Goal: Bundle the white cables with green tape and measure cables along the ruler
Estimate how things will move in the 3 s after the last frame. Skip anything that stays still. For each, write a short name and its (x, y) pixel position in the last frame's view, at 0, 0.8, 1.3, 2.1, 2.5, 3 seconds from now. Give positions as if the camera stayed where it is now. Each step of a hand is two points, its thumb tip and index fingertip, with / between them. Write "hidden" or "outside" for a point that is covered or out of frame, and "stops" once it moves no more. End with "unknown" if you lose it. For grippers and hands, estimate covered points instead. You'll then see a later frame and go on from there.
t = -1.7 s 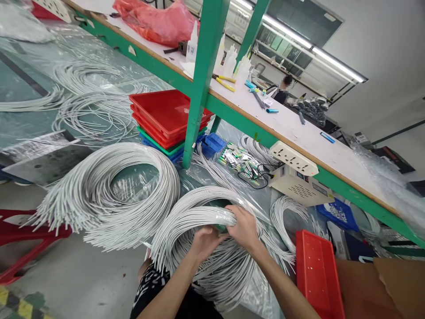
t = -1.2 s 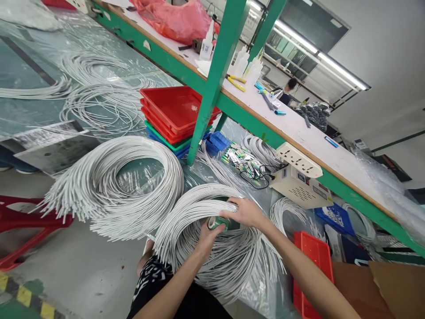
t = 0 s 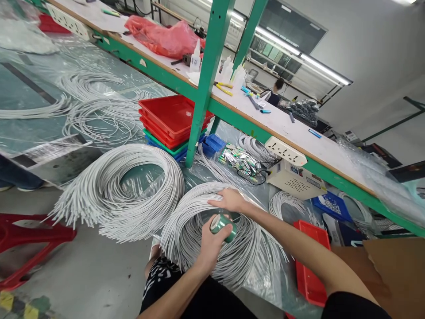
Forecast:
green tape roll: (223, 228) (234, 199) (232, 196) (246, 218) (239, 225) (233, 226)
large coil of white cables: (214, 232) (228, 233) (228, 236) (231, 221) stops
left hand: (231, 223)/(229, 219) (235, 198)/(231, 211) (231, 207)/(242, 189) (250, 228)/(245, 223) (240, 237)/(242, 231) (228, 235)/(232, 235)
right hand: (208, 202)/(222, 205) (226, 209)/(227, 194) (230, 202)/(231, 196) (249, 235)/(244, 229) (252, 236)/(247, 234) (237, 233)/(236, 230)

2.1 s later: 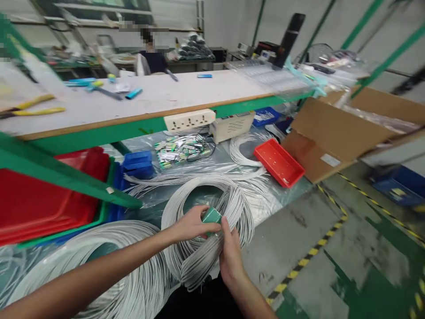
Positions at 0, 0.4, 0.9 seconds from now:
green tape roll: (212, 218) (212, 228) (206, 239)
large coil of white cables: (207, 226) (204, 231) (201, 234)
left hand: (219, 224)/(215, 220) (219, 240)/(219, 226) (208, 253)/(211, 246)
right hand: (226, 222)/(223, 215) (225, 229)/(225, 223) (212, 244)/(214, 233)

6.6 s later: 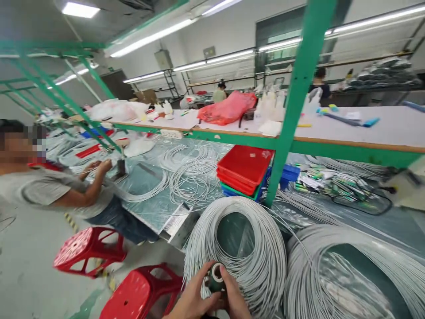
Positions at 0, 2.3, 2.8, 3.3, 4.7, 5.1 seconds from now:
green tape roll: (215, 279) (185, 181) stops
small bunch of white cables: hidden (155, 180) (163, 213) (138, 217) (155, 192) (161, 197)
left hand: (216, 293)/(217, 262) (148, 183)/(154, 189) (151, 193)/(149, 203) (140, 220)/(136, 221) (153, 192)/(154, 197) (150, 205)/(152, 209)
right hand: (221, 265)/(214, 269) (178, 186)/(178, 188) unknown

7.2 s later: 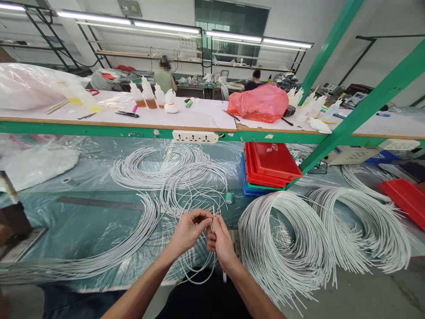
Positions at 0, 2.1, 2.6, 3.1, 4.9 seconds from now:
left hand: (213, 217)/(213, 218) (206, 207)/(207, 210) (187, 212)/(187, 214) outside unknown

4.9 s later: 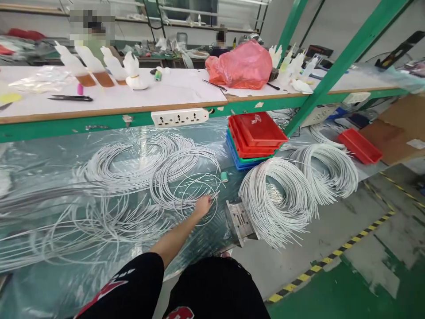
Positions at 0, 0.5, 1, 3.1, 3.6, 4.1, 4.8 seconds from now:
small bunch of white cables: hidden hidden (322, 265) hidden hidden (346, 288) (302, 252)

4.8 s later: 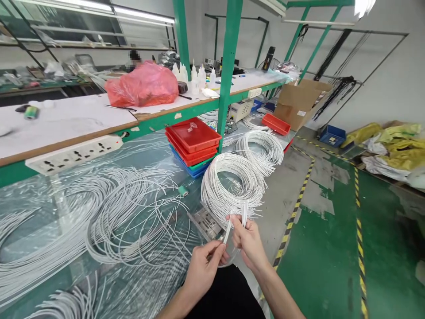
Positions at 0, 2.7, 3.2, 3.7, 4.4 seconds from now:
small bunch of white cables: (242, 232) (281, 247) (221, 231) (210, 231) (217, 230)
left hand: (226, 245)/(229, 259) (178, 229)/(181, 237) (210, 241)/(215, 248) (204, 234)/(208, 242) (206, 236)/(211, 241)
right hand: (233, 215)/(228, 221) (273, 230)/(286, 252) (210, 223)/(207, 230) (200, 227)/(195, 232) (211, 217)/(205, 223)

